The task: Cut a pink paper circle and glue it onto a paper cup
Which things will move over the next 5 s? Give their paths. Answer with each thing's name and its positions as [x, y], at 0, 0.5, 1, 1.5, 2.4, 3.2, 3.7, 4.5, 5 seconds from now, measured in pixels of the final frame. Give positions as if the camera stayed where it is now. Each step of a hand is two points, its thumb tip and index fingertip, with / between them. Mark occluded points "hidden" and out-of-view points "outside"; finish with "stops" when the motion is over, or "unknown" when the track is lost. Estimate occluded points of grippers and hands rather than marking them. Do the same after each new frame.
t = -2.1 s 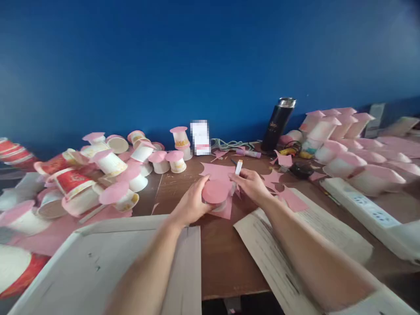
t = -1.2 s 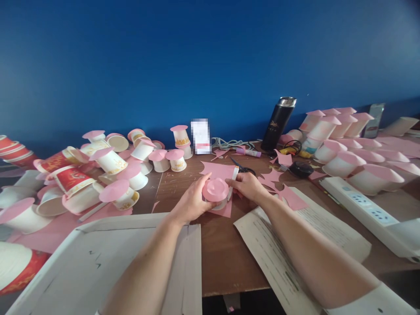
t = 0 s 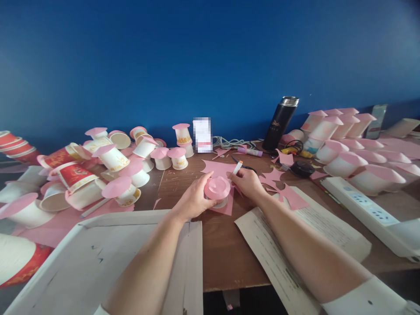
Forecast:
white marker pen: [237, 169] [235, 168] [230, 169] [226, 169] [228, 166] [226, 237] [235, 254] [217, 236] [210, 228]
right hand: [228, 172]/[232, 182] [226, 171]/[231, 180] [219, 173]/[223, 181] [217, 168]/[223, 180] [227, 157]/[223, 169] [231, 247]/[212, 252] [247, 263]/[222, 271] [222, 221]/[209, 216] [220, 225]/[206, 220]

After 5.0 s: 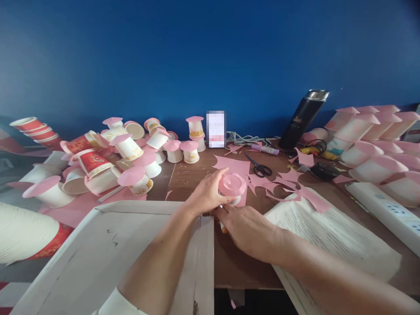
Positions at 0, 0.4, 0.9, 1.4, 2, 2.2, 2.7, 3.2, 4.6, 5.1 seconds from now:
white paper cup with pink disc: [232, 188] [232, 187] [232, 187] [232, 189] [232, 189] [232, 189] [205, 167] [200, 171] stops
white marker pen: [222, 225] [231, 217] [238, 206] [248, 198] [253, 189] [256, 183] [261, 165] [240, 180] [233, 185] [233, 185]
pink paper sheet: [235, 170] [235, 170] [235, 170] [235, 170] [235, 170] [235, 170] [235, 170] [235, 170] [230, 189] [230, 190]
left hand: [238, 200]/[230, 168] [237, 199]/[229, 168] [231, 199]/[228, 169] [235, 199]/[229, 169] [238, 199]/[230, 169] [237, 199]/[230, 169] [212, 169]/[192, 148] [204, 173]/[186, 155] [210, 185]/[179, 156] [209, 187]/[181, 157]
right hand: [233, 222]/[218, 216] [235, 218]/[227, 224] [239, 210]/[228, 214] [251, 203]/[242, 207] [253, 190]/[246, 190] [251, 185]/[247, 186] [256, 164]/[250, 165] [237, 179]/[235, 184] [229, 185]/[225, 188] [228, 186]/[224, 186]

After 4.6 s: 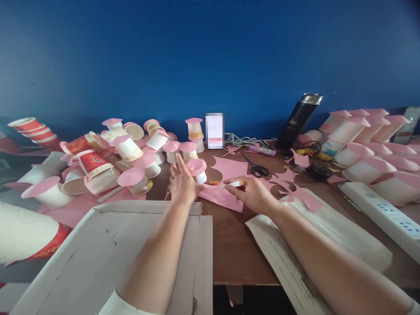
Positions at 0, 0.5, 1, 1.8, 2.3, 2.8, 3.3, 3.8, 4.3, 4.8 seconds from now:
white marker pen: [232, 185] [231, 185] [231, 186] [231, 188] [233, 183] [252, 166] [236, 185] [241, 174] [248, 173] [246, 174]
left hand: [209, 185]/[178, 156] [208, 187]/[180, 157] [209, 187]/[181, 157] [206, 188]/[183, 157] [205, 187]/[183, 157] [200, 181]/[177, 155] [208, 175]/[202, 173] [207, 201]/[208, 208] [210, 192]/[212, 192] [212, 185]/[212, 187]
right hand: [228, 185]/[223, 188] [226, 186]/[222, 186] [225, 188]/[221, 186] [225, 190]/[222, 192] [230, 183]/[228, 187] [249, 162]/[243, 166] [230, 179]/[238, 194] [237, 172]/[235, 179] [241, 171]/[236, 165] [240, 173]/[236, 166]

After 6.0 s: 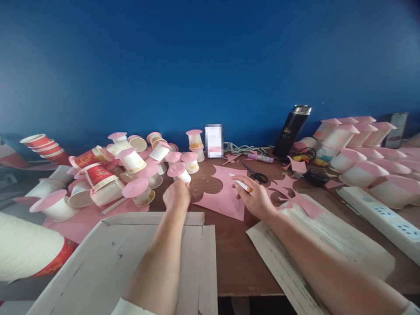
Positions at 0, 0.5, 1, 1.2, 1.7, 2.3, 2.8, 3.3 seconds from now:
orange pen cap: hidden hidden [209, 202] [207, 198] [213, 200] [216, 195] stops
left hand: [191, 184]/[188, 186] [214, 188]/[214, 191] [211, 192]/[211, 193] [211, 202]/[211, 201] [213, 201]/[211, 202] [217, 197]/[220, 198] [218, 197]/[221, 197] [219, 195]/[221, 194]
right hand: [236, 184]/[231, 178] [240, 178]/[239, 189] [239, 177]/[237, 186] [238, 179]/[238, 189] [234, 182]/[237, 194] stops

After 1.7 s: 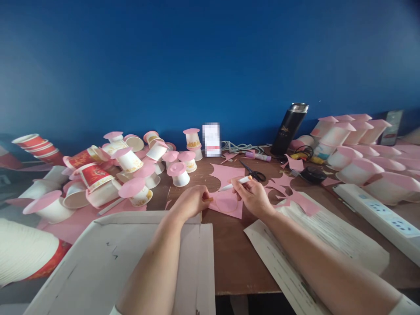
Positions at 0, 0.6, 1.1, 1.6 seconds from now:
orange pen cap: [210, 199] [214, 194] stops
left hand: [211, 201]/[209, 201] [215, 196]/[217, 197] [216, 196]/[218, 196] [217, 194]/[219, 193]

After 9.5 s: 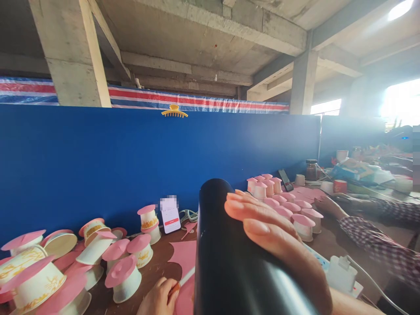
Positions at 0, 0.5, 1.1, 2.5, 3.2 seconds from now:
black thermos bottle: [233, 258] [229, 241] [235, 202] [225, 194] [225, 194]
right hand: [254, 281]/[252, 227] [251, 274]/[243, 218] [224, 222]/[226, 206] [220, 221]/[220, 210] outside/[251, 297]

